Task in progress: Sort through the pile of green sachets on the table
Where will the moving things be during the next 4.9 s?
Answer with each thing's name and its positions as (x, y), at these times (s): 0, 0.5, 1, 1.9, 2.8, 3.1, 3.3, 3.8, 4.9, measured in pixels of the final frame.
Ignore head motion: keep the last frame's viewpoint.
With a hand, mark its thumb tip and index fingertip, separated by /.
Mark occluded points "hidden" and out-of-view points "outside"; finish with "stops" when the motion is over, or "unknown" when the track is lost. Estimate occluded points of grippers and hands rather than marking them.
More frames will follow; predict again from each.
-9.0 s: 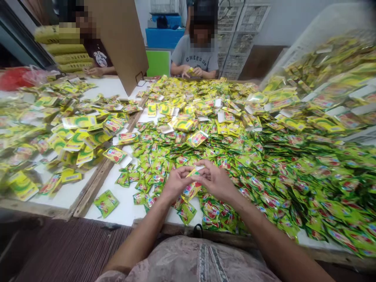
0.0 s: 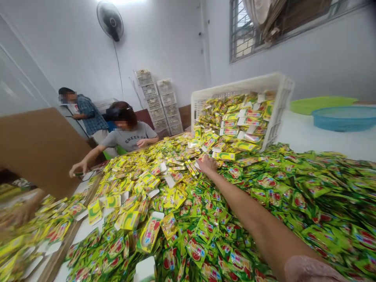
yellow sachet: hidden (165, 201) (167, 222) outside outside outside hidden hidden hidden
green sachet: hidden hidden hidden (197, 268) outside outside outside outside hidden
right hand: (193, 158)/(200, 156) (162, 213)/(162, 193) (165, 233)/(172, 228) (193, 266)/(191, 252) outside outside outside outside outside

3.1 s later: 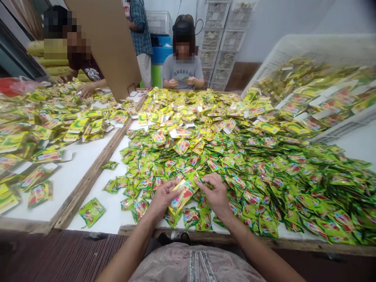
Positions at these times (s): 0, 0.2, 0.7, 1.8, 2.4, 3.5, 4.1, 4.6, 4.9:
green sachet: (196, 181) (194, 187) (188, 188) hidden hidden hidden hidden hidden hidden
yellow sachet: hidden hidden hidden hidden hidden hidden (200, 152) (195, 179) (190, 183)
right hand: (198, 182)/(200, 184) (196, 186)/(197, 191) (190, 187)/(193, 192) (184, 187)/(183, 190) (186, 187)/(187, 193) (186, 175)/(183, 169) (202, 153)/(201, 154) (198, 173)/(197, 172) (194, 176)/(194, 176)

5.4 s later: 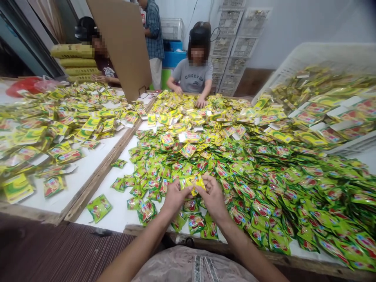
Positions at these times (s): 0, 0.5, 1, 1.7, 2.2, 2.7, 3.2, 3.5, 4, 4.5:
small yellow carton: (189, 150) (189, 150) (190, 146) (188, 186) (190, 193) (191, 193) (126, 146) hidden hidden hidden
small yellow carton: (167, 139) (167, 139) (167, 139) (167, 139) (167, 139) (167, 139) (167, 139) (167, 139) (169, 145) (187, 192)
yellow sachet: (196, 183) (196, 187) (213, 179) (206, 177) (200, 179) hidden hidden hidden hidden hidden
yellow sachet: hidden hidden hidden hidden hidden hidden hidden (202, 155) (213, 167) (205, 182)
left hand: (197, 184)/(192, 183) (197, 182)/(193, 179) (196, 149)/(185, 148) (184, 183)/(181, 182) (192, 187)/(190, 185) (191, 188)/(190, 185) (135, 149)/(128, 147) (160, 130)/(146, 131) (171, 152)/(168, 147) (187, 190)/(187, 188)
right hand: (198, 182)/(203, 177) (197, 184)/(197, 175) (209, 176)/(208, 175) (202, 175)/(203, 176) (206, 180)/(203, 175) (203, 185)/(200, 188) (207, 168)/(206, 168) (199, 155)/(202, 152) (211, 167)/(210, 163) (203, 183)/(201, 183)

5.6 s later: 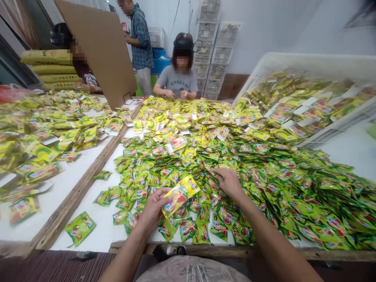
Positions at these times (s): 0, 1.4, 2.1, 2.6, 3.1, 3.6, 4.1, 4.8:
small yellow carton: (176, 198) (177, 202) (148, 176) hidden hidden hidden hidden hidden
green sachet: (211, 172) (187, 194) hidden hidden hidden hidden hidden hidden
yellow sachet: hidden hidden hidden (188, 161) (202, 181) (204, 181) (204, 188) (193, 190)
green sachet: hidden hidden hidden hidden (183, 175) (181, 197) (178, 192) (184, 188)
left hand: (176, 196)/(174, 191) (177, 199)/(176, 195) (145, 177)/(140, 172) (180, 159)/(178, 160) (186, 174)/(183, 177) (186, 199)/(182, 201) (184, 192)/(178, 191) (191, 190)/(183, 189)
right hand: (217, 176)/(211, 171) (185, 199)/(186, 196) (183, 180)/(183, 168) (192, 164)/(186, 160) (208, 176)/(206, 173) (187, 202)/(189, 195) (204, 184)/(203, 185) (190, 188)/(188, 191)

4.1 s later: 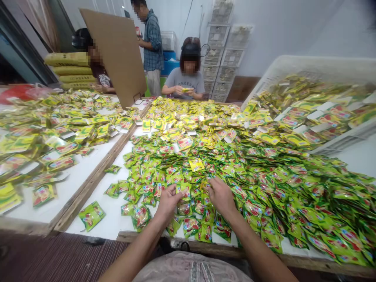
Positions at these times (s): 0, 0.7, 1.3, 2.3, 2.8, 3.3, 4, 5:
small yellow carton: (183, 144) (183, 144) (184, 138) (182, 192) (181, 207) (180, 216) (181, 216) (83, 140)
yellow sachet: (209, 188) (197, 188) (207, 190) (201, 193) (201, 192) (191, 195) (186, 198) hidden
left hand: (189, 190)/(182, 189) (196, 189)/(188, 187) (187, 148)/(187, 138) (193, 184)/(186, 177) (189, 204)/(183, 198) (188, 207)/(185, 200) (188, 217)/(186, 207) (110, 142)/(73, 134)
right hand: (208, 185)/(207, 185) (195, 186)/(192, 190) (206, 187)/(203, 184) (199, 189)/(203, 186) (198, 188)/(203, 189) (189, 190)/(196, 193) (187, 200)/(182, 192) (199, 163)/(196, 158)

